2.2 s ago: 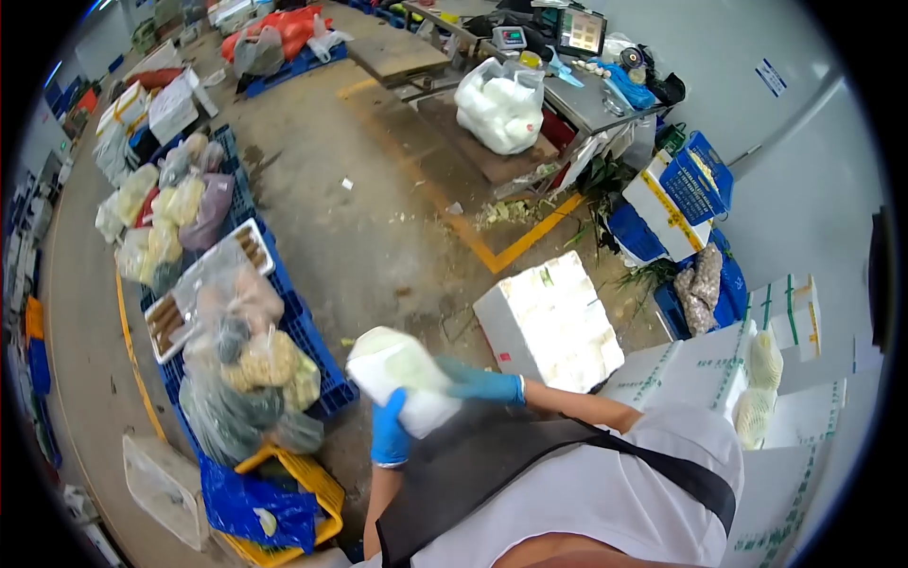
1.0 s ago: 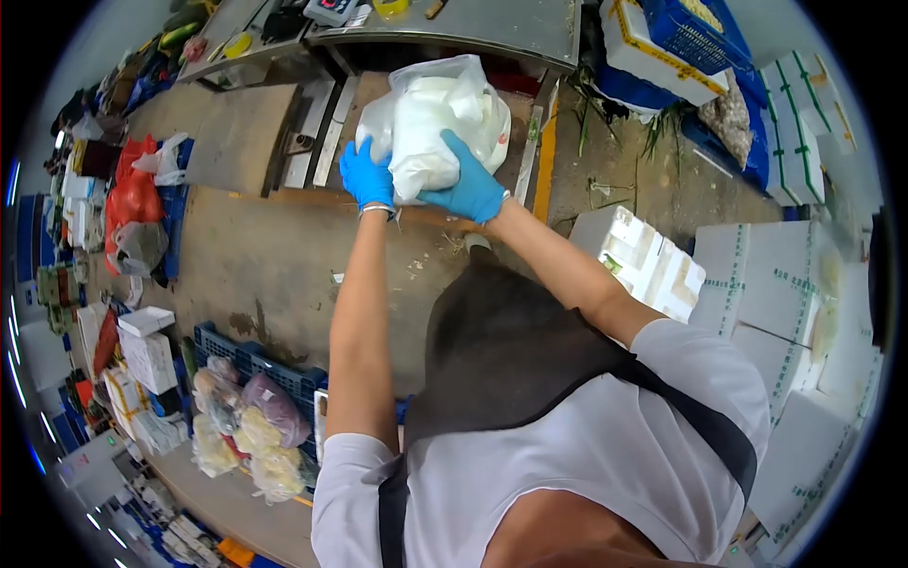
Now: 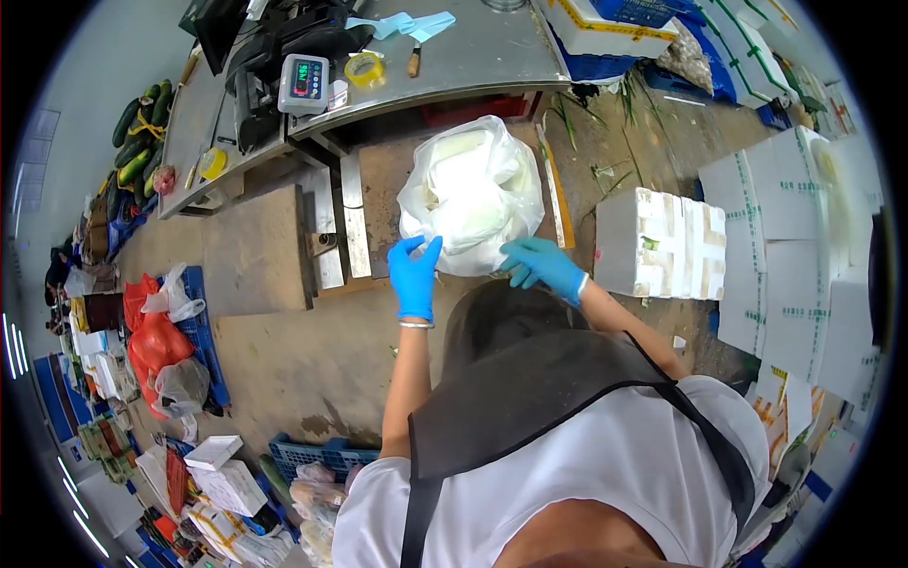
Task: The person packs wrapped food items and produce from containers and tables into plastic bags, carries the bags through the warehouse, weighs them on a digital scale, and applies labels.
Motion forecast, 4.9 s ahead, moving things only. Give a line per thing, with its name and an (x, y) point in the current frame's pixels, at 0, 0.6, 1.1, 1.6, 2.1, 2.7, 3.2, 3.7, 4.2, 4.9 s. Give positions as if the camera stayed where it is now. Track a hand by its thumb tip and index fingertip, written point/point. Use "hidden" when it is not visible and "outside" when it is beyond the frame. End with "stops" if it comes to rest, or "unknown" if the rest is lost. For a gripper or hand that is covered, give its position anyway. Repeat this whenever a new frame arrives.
left hand: (435, 243)/(418, 242) (452, 268)/(422, 260) (421, 236)/(417, 241) (610, 243)/(603, 217) (716, 392)/(725, 380) (744, 426)/(748, 422) (768, 444)/(770, 442) (749, 458)/(748, 453) (743, 465)/(741, 461) (744, 465)/(742, 462)
right hand: (513, 248)/(505, 251) (508, 255)/(497, 237) (561, 190)/(556, 171) (629, 345)/(633, 329) (659, 452)/(659, 449) (713, 463)/(708, 462) (692, 498)/(682, 499) (692, 513)/(690, 520) (673, 513)/(674, 522) (712, 472)/(698, 474)

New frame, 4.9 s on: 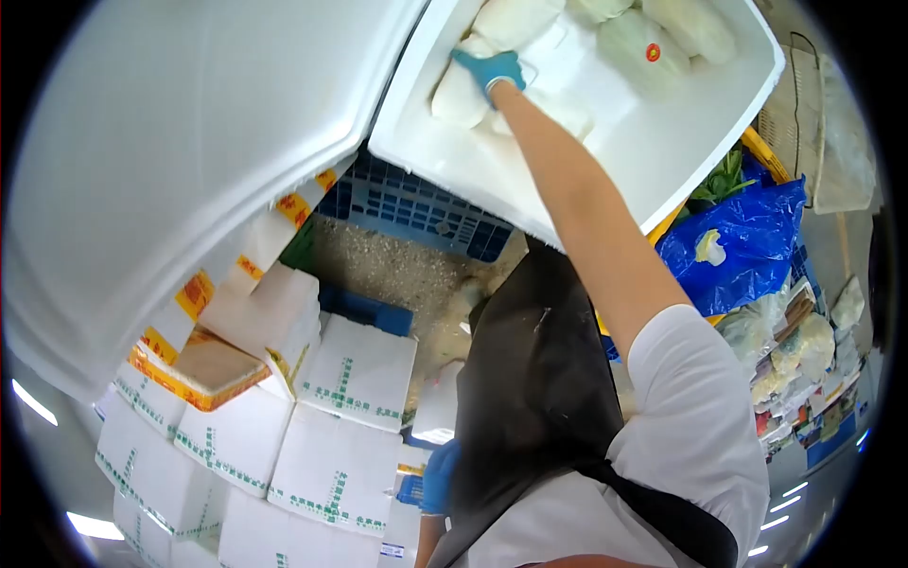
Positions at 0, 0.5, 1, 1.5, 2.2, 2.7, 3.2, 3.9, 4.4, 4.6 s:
paper-wrapped cabbage with red sticker: (463, 85) (577, 205) (467, 530) (517, 567) (531, 533) (548, 534) (536, 524) (544, 522) stops
large paper-wrapped cabbage: (552, 509) (552, 509) (552, 509) (552, 509) (552, 509) (552, 509) (552, 509) (546, 507) (555, 519) (564, 526)
left hand: (457, 457)/(456, 444) (461, 429)/(465, 407) (426, 529)/(479, 513) outside/(533, 546) (555, 537)/(557, 531) (593, 520)/(596, 515) (555, 531)/(554, 530) (550, 511)/(545, 508) (550, 522)/(549, 518) (558, 529)/(557, 524)
right hand: (454, 55)/(508, 59) (590, 230)/(638, 201) (535, 559)/(541, 547) outside/(519, 563) (526, 536)/(533, 528) (540, 537)/(548, 531) (528, 526)/(536, 520) (537, 521)/(543, 518) stops

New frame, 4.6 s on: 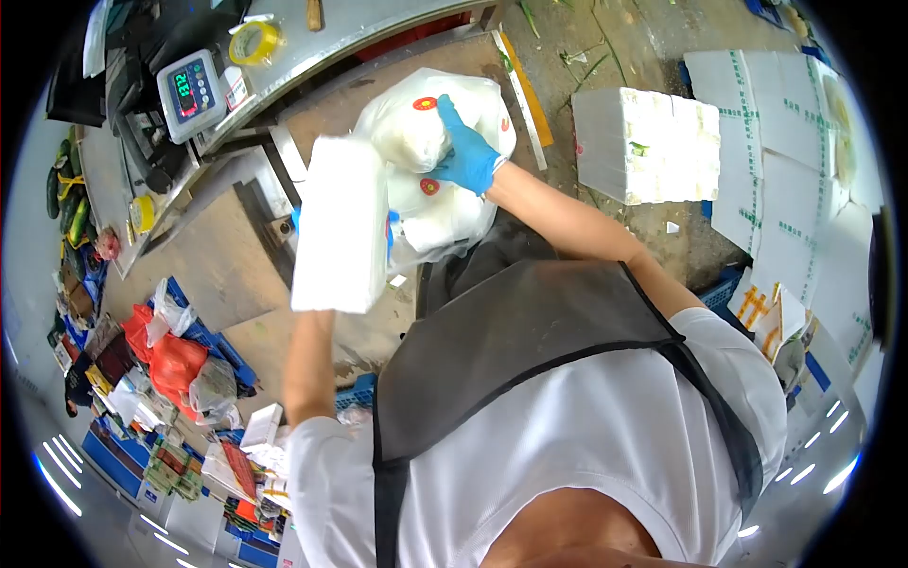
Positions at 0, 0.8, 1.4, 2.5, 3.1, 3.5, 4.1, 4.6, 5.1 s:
paper-wrapped cabbage with red sticker: (434, 199) (434, 199) (434, 199) (424, 190) (331, 256) (387, 217) (494, 14) hidden hidden
paper-wrapped cabbage with red sticker: (411, 132) (407, 144) (404, 154) stops
large paper-wrapped cabbage: (342, 224) (388, 172) (511, 43) (523, 202) (430, 208) (435, 206) (447, 202) stops
left hand: (349, 202)/(359, 181) (324, 171)/(367, 147) (457, 248)/(437, 229) (430, 215)/(391, 178) (337, 297)/(320, 278) (383, 261)/(366, 231) (407, 237)/(356, 224) (368, 250)/(379, 248) (346, 240)/(372, 238)
right hand: (442, 98)/(413, 117) (504, 151)/(460, 149) (558, 59)/(526, 29) (548, 185)/(528, 188) (460, 218)/(424, 186) (464, 209)/(438, 157) outside/(483, 3) (397, 36)/outside (541, 95)/(543, 86)

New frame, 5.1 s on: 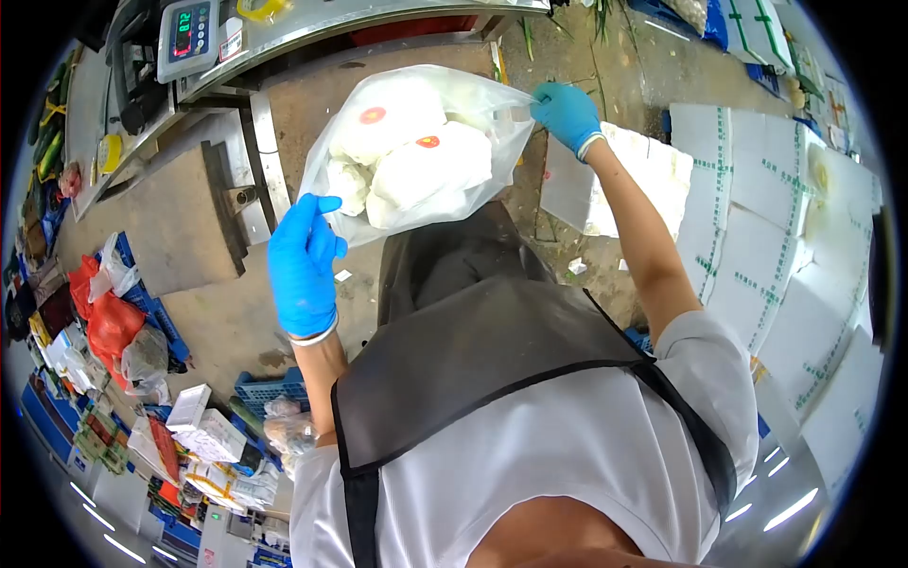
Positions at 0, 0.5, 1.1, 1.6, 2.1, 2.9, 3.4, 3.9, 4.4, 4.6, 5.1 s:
white plastic bag of wrapped cabbages: (418, 153) (400, 161) (408, 154) (365, 161) (368, 141) (393, 142) (393, 138) (374, 134) (345, 154) stops
red-bordered barcode label: (231, 38) (231, 38) (231, 38) (231, 38) (231, 38) (231, 38) (231, 38) (231, 38) (231, 38) (231, 39) (314, 195)
left hand: (304, 203)/(332, 207) (305, 215)/(333, 213) (308, 226)/(334, 222) (313, 209)/(322, 165) (407, 173)/(396, 114) (362, 188)/(374, 182) (396, 164)/(393, 121) (422, 193)/(401, 189) (299, 228)/(292, 213) (295, 241)/(289, 228) (273, 181)/(288, 169)
right hand: (528, 105)/(532, 98) (489, 171)/(511, 168) (537, 138)/(543, 123) (455, 139)/(407, 124) (406, 174)/(400, 159) (425, 103)/(428, 102) (405, 140)/(399, 135) (402, 98)/(400, 87) (233, 43)/(239, 46) (222, 45)/(230, 49) (318, 182)/(311, 173)

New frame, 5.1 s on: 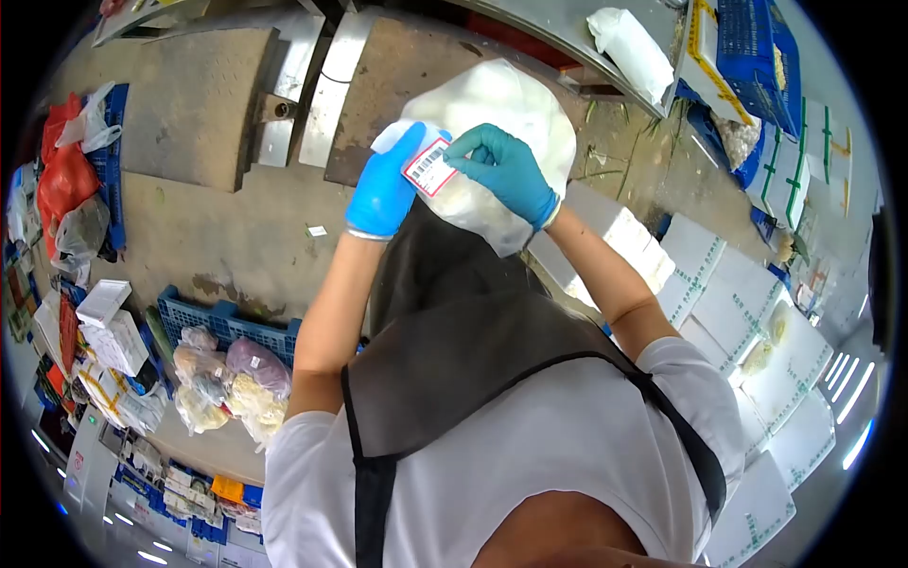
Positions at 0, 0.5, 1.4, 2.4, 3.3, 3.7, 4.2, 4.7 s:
white plastic bag of wrapped cabbages: (497, 142) (497, 142) (497, 142) (460, 167) (284, 290) (205, 285) (122, 298) (93, 359)
red-bordered barcode label: (431, 168) (475, 218) (499, 126) (488, 135) (266, 226) (213, 259) hidden hidden
white label backing paper: hidden hidden (373, 220) (340, 345) (364, 407) hidden hidden hidden
left hand: (411, 131)/(428, 127) (467, 199)/(470, 173) (350, 214)/(363, 206) (322, 353)/(329, 345) (357, 411)/(362, 410) (172, 383)/(161, 376) (235, 434)/(235, 432) (97, 401)/(86, 396)
right hand: (458, 163)/(455, 149) (498, 206)/(484, 197) (509, 105)/(531, 74) (524, 169)/(508, 167) (319, 292)/(312, 282) (227, 282)/(227, 274) (127, 293)/(124, 285) (96, 353)/(95, 350)

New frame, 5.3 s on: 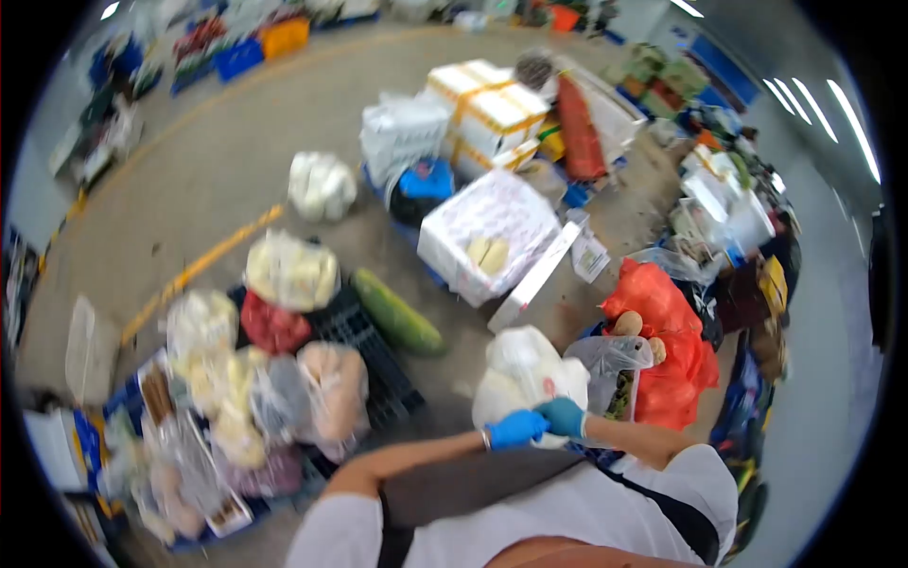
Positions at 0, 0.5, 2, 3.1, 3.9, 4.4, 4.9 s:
white plastic bag of wrapped cabbages: (529, 383) (504, 296) (290, 90) (343, 147) (315, 123) hidden hidden
red-bordered barcode label: (550, 386) (516, 300) (293, 93) hidden hidden hidden hidden
left hand: (544, 433)/(537, 438) (543, 327)/(539, 341) (305, 79)/(309, 82) (348, 171)/(356, 166) (455, 137)/(462, 135) (481, 176)/(474, 170) (501, 271)/(499, 281)
right hand: (537, 429)/(533, 422) (530, 337)/(524, 336) (305, 98)/(306, 99) (348, 140)/(349, 138) (312, 155)/(316, 159) (292, 181)/(295, 184) (332, 211)/(331, 214)

